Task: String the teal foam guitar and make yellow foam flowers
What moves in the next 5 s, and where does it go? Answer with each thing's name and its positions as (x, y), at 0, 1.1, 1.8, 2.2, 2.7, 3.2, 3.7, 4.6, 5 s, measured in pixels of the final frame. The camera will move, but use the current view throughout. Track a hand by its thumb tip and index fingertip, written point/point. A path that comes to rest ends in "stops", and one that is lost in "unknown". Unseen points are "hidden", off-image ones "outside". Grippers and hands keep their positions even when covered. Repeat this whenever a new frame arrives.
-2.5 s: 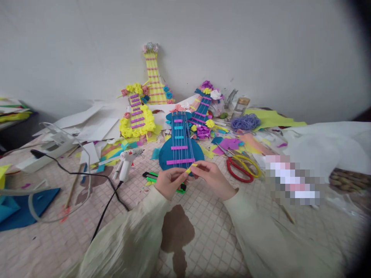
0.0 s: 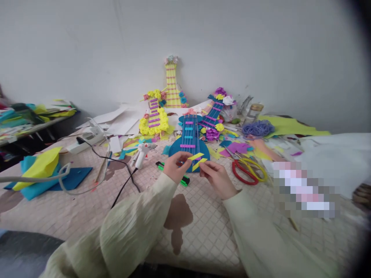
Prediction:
small folded yellow strip: (199, 164) (196, 168) (195, 169) (195, 169) (195, 170) (197, 168) (198, 166) (199, 166) (171, 176)
small folded yellow strip: (196, 157) (194, 164) (194, 165) (194, 167) hidden hidden hidden hidden hidden
left hand: (191, 161)/(192, 158) (195, 166)/(193, 167) (193, 166)/(191, 167) (195, 166)/(192, 168) (195, 169)/(193, 170) (198, 169)/(194, 169) (198, 168)/(196, 168) (200, 173)/(195, 170) (172, 184)/(166, 181)
right hand: (200, 164)/(199, 168) (197, 168)/(197, 172) (196, 169)/(196, 172) (196, 169)/(195, 172) (196, 169)/(195, 172) (198, 167)/(196, 171) (198, 166)/(198, 169) (203, 161)/(202, 165) (183, 183)/(182, 176)

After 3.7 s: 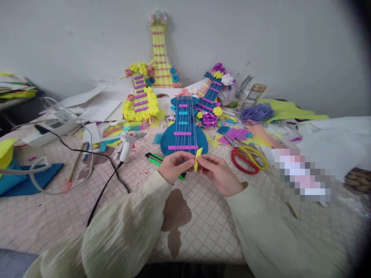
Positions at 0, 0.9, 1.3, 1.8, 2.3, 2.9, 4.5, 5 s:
small folded yellow strip: (197, 159) (198, 158) (165, 171) (149, 166) (147, 168) (145, 170) stops
green and black utility knife: (158, 161) (158, 161) (166, 170) (166, 164) (158, 174) (153, 164) stops
left hand: (197, 162)/(194, 160) (200, 167)/(193, 163) (165, 182)/(158, 177) (149, 169)/(146, 168) (150, 169)/(144, 169) (200, 195)/(200, 199) (231, 217)/(218, 218) (231, 217)/(218, 217)
right hand: (198, 159)/(197, 162) (203, 153)/(201, 156) (179, 178)/(177, 170) (179, 171)/(177, 162) (171, 181)/(168, 172) (189, 169)/(187, 176) (225, 132)/(227, 135) (245, 129)/(244, 127)

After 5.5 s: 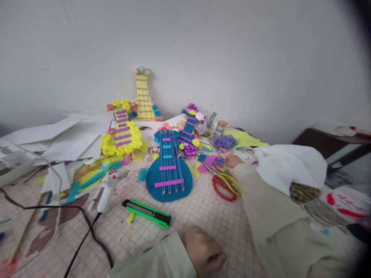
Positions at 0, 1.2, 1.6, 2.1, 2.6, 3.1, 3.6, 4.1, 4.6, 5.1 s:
wide yellow rectangular piece: hidden (229, 154) (182, 180) (181, 193) (182, 197) (180, 195) (181, 195) (182, 192) (183, 192) (181, 196)
left hand: (223, 258)/(213, 261) (218, 236)/(213, 248) (187, 186)/(185, 179) (178, 191)/(176, 191) (178, 196)/(175, 195) (175, 193)/(172, 193) (176, 192)/(173, 192) (181, 200)/(181, 190) (183, 199)/(180, 198) (184, 201)/(178, 191)
right hand: (221, 158)/(221, 156) (229, 153)/(227, 153) (189, 179)/(185, 179) (188, 190)/(188, 195) (190, 188)/(188, 190) (193, 188)/(191, 185) (193, 198)/(182, 195) (190, 194)/(187, 195) (190, 194)/(190, 192) (188, 195)/(190, 186)

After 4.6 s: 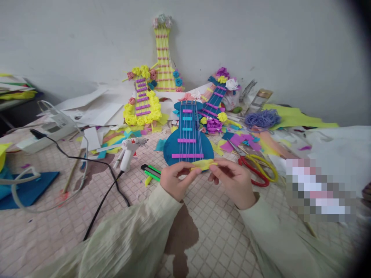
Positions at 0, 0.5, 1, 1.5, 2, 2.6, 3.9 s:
left hand: (201, 171)/(198, 170) (203, 174)/(197, 163) (205, 175)/(203, 172) (203, 173)/(201, 173) stops
right hand: (211, 167)/(210, 166) (209, 168)/(211, 160) (205, 171)/(204, 173) (206, 168)/(204, 171) (208, 167)/(206, 170) (210, 165)/(207, 168) (208, 167)/(207, 172)

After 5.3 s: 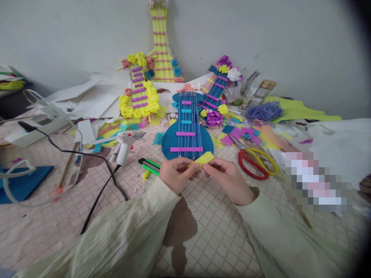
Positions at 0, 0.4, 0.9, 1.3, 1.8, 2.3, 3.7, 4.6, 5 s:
left hand: (200, 165)/(199, 166) (200, 165)/(198, 166) (199, 165)/(198, 167) (199, 165)/(198, 166) (200, 167)/(199, 168) (203, 167)/(201, 171) (202, 167)/(202, 169) (204, 168)/(197, 176) (201, 166)/(198, 168)
right hand: (203, 165)/(204, 170) (203, 166)/(205, 173) (201, 167)/(202, 172) (199, 170)/(200, 174) (198, 173)/(199, 176) (213, 157)/(210, 162) (211, 160)/(208, 160) (206, 164)/(204, 168) (208, 164)/(207, 170)

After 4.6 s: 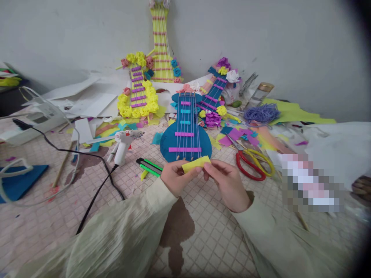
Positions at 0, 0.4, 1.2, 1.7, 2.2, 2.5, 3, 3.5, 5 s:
wide yellow rectangular piece: (196, 164) (198, 160) (202, 162) (203, 161) (200, 159) (197, 161) (196, 161) (196, 162) (198, 168)
left hand: (202, 168)/(195, 176) (199, 166)/(196, 168) (199, 167)/(195, 170) (199, 167)/(196, 170) (199, 166)/(194, 169) (200, 166)/(195, 173) (199, 165)/(192, 174) (199, 166)/(193, 173) (202, 164)/(203, 168)
right hand: (204, 165)/(202, 168) (206, 165)/(205, 170) (201, 167)/(200, 166) (203, 167)/(201, 167) (212, 159)/(210, 166) (207, 162)/(205, 164) (206, 163)/(204, 166) (202, 166)/(202, 171) (206, 165)/(205, 157)

